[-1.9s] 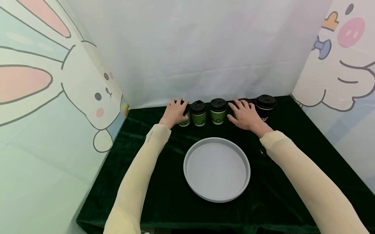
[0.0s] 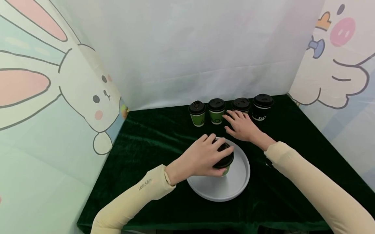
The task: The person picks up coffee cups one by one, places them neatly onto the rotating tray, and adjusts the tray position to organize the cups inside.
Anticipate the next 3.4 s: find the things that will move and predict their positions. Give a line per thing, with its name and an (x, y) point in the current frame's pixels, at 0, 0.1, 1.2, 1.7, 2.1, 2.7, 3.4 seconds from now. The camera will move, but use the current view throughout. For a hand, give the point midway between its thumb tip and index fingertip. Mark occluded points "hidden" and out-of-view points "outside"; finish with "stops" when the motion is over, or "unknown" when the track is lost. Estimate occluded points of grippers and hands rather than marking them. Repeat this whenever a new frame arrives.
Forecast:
green coffee cup with black lid: (223, 159) (223, 162) (228, 179) (222, 187) stops
left hand: (232, 160) (232, 165) (236, 187) (237, 179) (220, 136) (204, 109) (204, 109)
right hand: (225, 122) (225, 124) (224, 135) (223, 139) (221, 142) (224, 146) (239, 157)

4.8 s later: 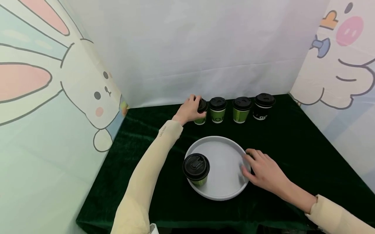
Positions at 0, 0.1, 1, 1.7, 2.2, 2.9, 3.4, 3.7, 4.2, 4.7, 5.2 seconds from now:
green coffee cup with black lid: (200, 112) (199, 111) (220, 132) (233, 163) (232, 173) (229, 178) (228, 179) (219, 172) stops
left hand: (204, 104) (204, 101) (230, 120) (243, 157) (239, 173) (236, 185) (237, 188) (243, 180) (222, 107) (214, 104) (219, 106)
right hand: (244, 163) (244, 157) (233, 121) (233, 119) (233, 121) (231, 122) (230, 124) (229, 128) (226, 137) (226, 140) (226, 142)

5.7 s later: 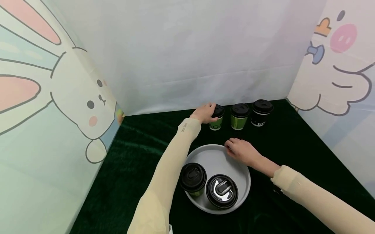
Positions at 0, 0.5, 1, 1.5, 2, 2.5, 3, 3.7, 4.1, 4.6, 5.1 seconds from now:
green coffee cup with black lid: (216, 117) (215, 118) (217, 120) (220, 121) (235, 146) (239, 174) (238, 192) (230, 190) (229, 189) (230, 189) (226, 190)
left hand: (218, 111) (218, 112) (221, 115) (227, 115) (241, 144) (244, 179) (244, 200) (236, 200) (236, 196) (236, 194) (250, 165)
right hand: (228, 151) (239, 159) (246, 169) (249, 173) (251, 152) (248, 146) stops

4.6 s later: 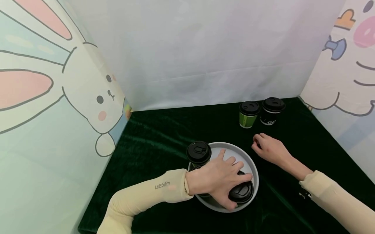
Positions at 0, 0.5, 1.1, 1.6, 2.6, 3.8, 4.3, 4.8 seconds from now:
green coffee cup with black lid: (248, 114) (248, 114) (248, 114) (248, 114) (248, 119) (248, 118) (245, 124) (243, 141)
left hand: (246, 195) (262, 166) (252, 103) (253, 108) (256, 115) (255, 115) (251, 122) (250, 141)
right hand: (256, 145) (258, 146) (256, 147) (256, 146) (252, 148) (249, 149) (243, 152) (245, 159)

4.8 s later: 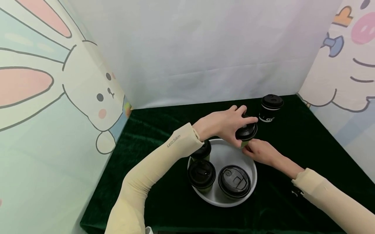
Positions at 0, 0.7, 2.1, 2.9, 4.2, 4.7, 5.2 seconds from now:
green coffee cup with black lid: (246, 133) (247, 153) (243, 180) (238, 182) stops
left hand: (252, 132) (256, 153) (255, 184) (263, 172) (279, 111) (281, 114) (281, 111)
right hand: (247, 152) (256, 167) (260, 181) (259, 182) (259, 185) stops

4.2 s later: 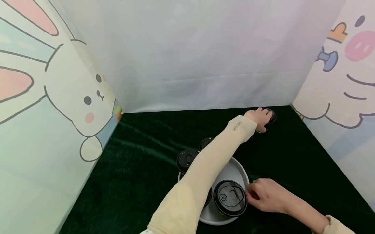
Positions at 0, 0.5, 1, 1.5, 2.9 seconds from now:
black coffee cup with white lettering: (266, 120) (270, 122) (267, 124) (260, 127) (237, 164)
left hand: (274, 122) (276, 126) (276, 122) (270, 125) (244, 163)
right hand: (252, 201) (252, 202) (251, 201) (256, 178) (257, 164)

